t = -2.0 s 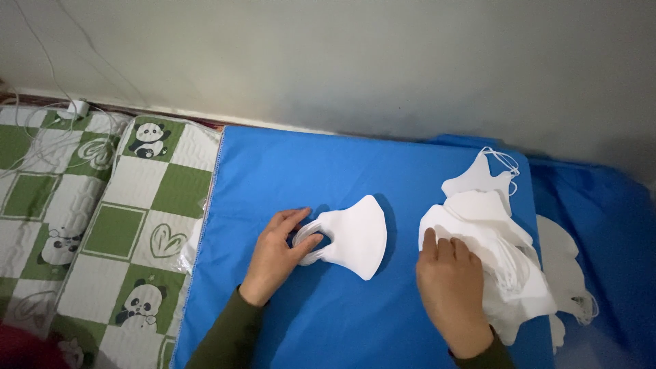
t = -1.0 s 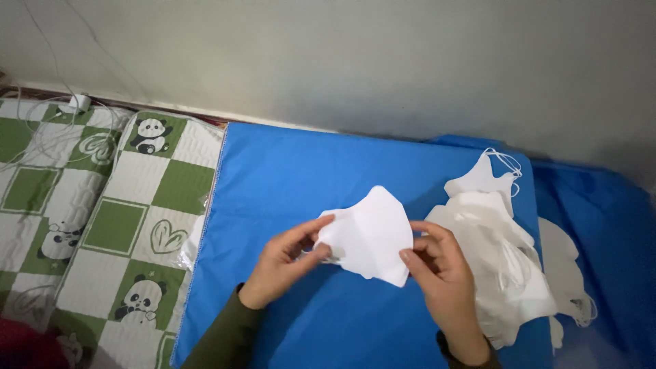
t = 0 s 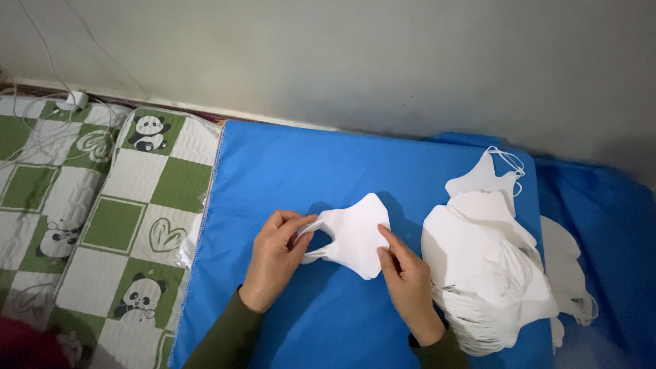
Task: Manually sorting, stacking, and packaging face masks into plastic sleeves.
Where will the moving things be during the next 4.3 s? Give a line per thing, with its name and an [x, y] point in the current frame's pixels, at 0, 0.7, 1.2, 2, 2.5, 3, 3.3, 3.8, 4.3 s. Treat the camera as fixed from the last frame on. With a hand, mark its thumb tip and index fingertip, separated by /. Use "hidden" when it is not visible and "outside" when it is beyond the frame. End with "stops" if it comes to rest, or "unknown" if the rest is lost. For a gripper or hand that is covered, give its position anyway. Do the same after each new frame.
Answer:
white face mask: hidden hidden [472, 253] [475, 241] [376, 246] [359, 237] stops
left hand: [311, 237]/[317, 218] [309, 236]/[315, 219] [316, 240]/[311, 211] [317, 236]/[312, 210] [306, 291]/[311, 200] [307, 235]/[309, 212] [311, 235]/[314, 218] [310, 241]/[318, 223] [307, 239]/[316, 221]
right hand: [377, 253]/[380, 226] [378, 255]/[379, 231] [418, 274]/[424, 236] [443, 242]/[450, 238] [411, 268]/[421, 252] [386, 253]/[394, 220] [380, 250]/[385, 221] [379, 252]/[378, 229] [381, 252]/[378, 229]

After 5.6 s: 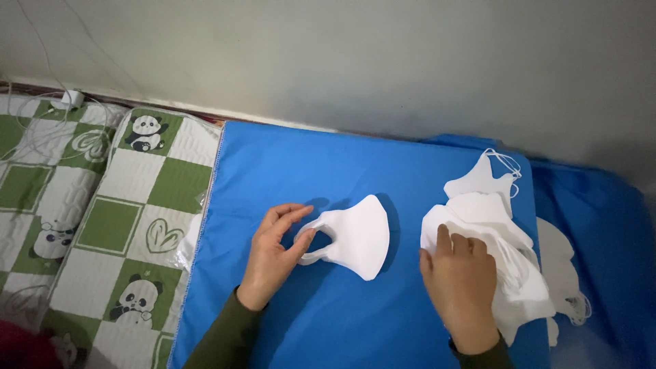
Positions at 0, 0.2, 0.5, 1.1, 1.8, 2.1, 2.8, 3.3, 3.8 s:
white face mask: [469, 244] [471, 238] [480, 225] [368, 239] [354, 238] stops
right hand: [424, 252]/[443, 229] [440, 243]/[449, 231] [476, 242]/[480, 227] [390, 257]/[414, 213] [375, 257]/[378, 228] [373, 258]/[377, 229] [373, 256]/[377, 230] [426, 276]/[433, 243] [423, 258]/[434, 230]

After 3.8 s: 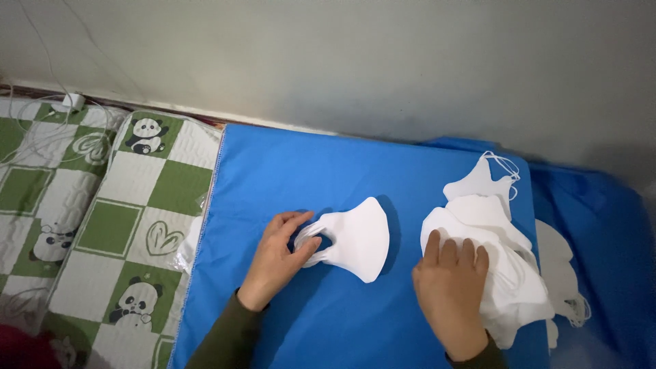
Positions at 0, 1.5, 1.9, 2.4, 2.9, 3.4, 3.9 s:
white face mask: [468, 244] [354, 239] stops
left hand: [318, 242]/[312, 215] [311, 240]/[316, 221] [311, 239]/[312, 221] [307, 248]/[314, 229] [305, 249]/[313, 227] [316, 249]/[311, 219] [315, 248]/[309, 218]
right hand: [423, 260]/[434, 232] [380, 253]/[384, 226] [377, 253]/[382, 229] [374, 254]/[379, 233] [377, 256]/[378, 237] [425, 282]/[427, 241] [434, 250]/[441, 241]

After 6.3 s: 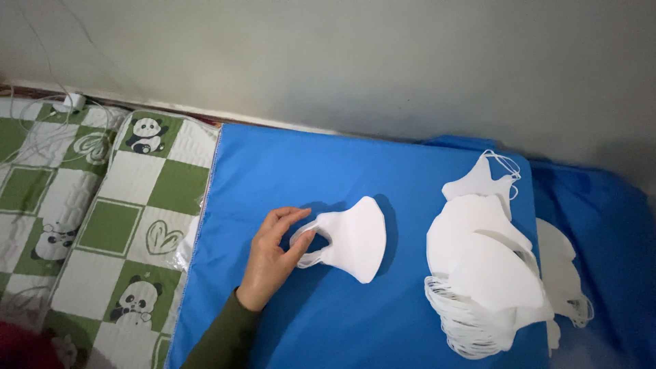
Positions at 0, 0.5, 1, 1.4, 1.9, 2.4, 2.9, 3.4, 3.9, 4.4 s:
stack of white face masks: [351, 239] [351, 239] [351, 239] [347, 226] [344, 230] [345, 251] [348, 259] stops
left hand: [312, 235]/[310, 213] [316, 230]/[310, 205] [327, 227]/[315, 196] [344, 219]/[331, 190] [345, 230]/[336, 215] [353, 272]/[348, 238] [356, 272]/[351, 246] [355, 273]/[348, 249] [358, 273]/[351, 253] [308, 280]/[313, 245]

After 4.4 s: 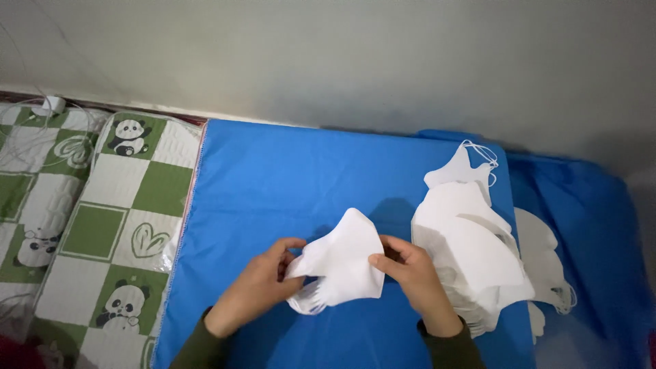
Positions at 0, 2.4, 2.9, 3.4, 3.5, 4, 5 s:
stack of white face masks: [340, 262] [345, 247] [345, 247] [345, 247] [348, 248] [345, 247] [335, 274]
clear plastic sleeve: hidden hidden [320, 163] [302, 180] [293, 181] [306, 169] [315, 183]
left hand: [300, 283]/[304, 247] [309, 260]/[301, 225] [297, 226]/[249, 171] [287, 217]/[245, 163] [275, 209]/[234, 159] [311, 207]/[316, 175] [301, 217]/[304, 201]
right hand: [370, 260]/[372, 237] [607, 311]/[599, 295] [349, 257]/[333, 239] [363, 249]/[396, 211] [361, 251]/[393, 213] [360, 246]/[379, 221] [352, 265]/[356, 225]

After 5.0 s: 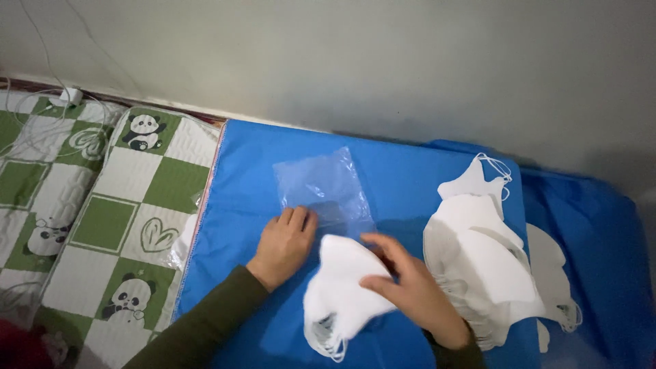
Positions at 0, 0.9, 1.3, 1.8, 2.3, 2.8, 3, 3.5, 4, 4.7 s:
stack of white face masks: [343, 289] [332, 253] [330, 253] [325, 252] [320, 253] [322, 239] [321, 234] [319, 226] [318, 216] [314, 213]
clear plastic sleeve: [324, 195] [326, 192] [325, 191] [323, 194] [317, 197] [311, 198] [311, 196] [311, 193] [304, 200] [308, 212]
left hand: [309, 228]/[312, 213] [312, 240]/[292, 205] [311, 239]/[305, 221] [316, 244]/[311, 223] [302, 236]/[306, 227] [293, 246]/[297, 229] [293, 243]/[296, 228] [289, 251]/[287, 225] [300, 266]/[304, 240] [311, 284]/[309, 247]
right hand: [359, 279]/[363, 238] [345, 250]/[341, 224] [347, 248]/[342, 224] [330, 278]/[336, 228] [338, 262]/[328, 229] [341, 240]/[320, 218] [341, 232]/[306, 214] [333, 235]/[307, 207] [319, 233]/[297, 199] [321, 232]/[296, 195]

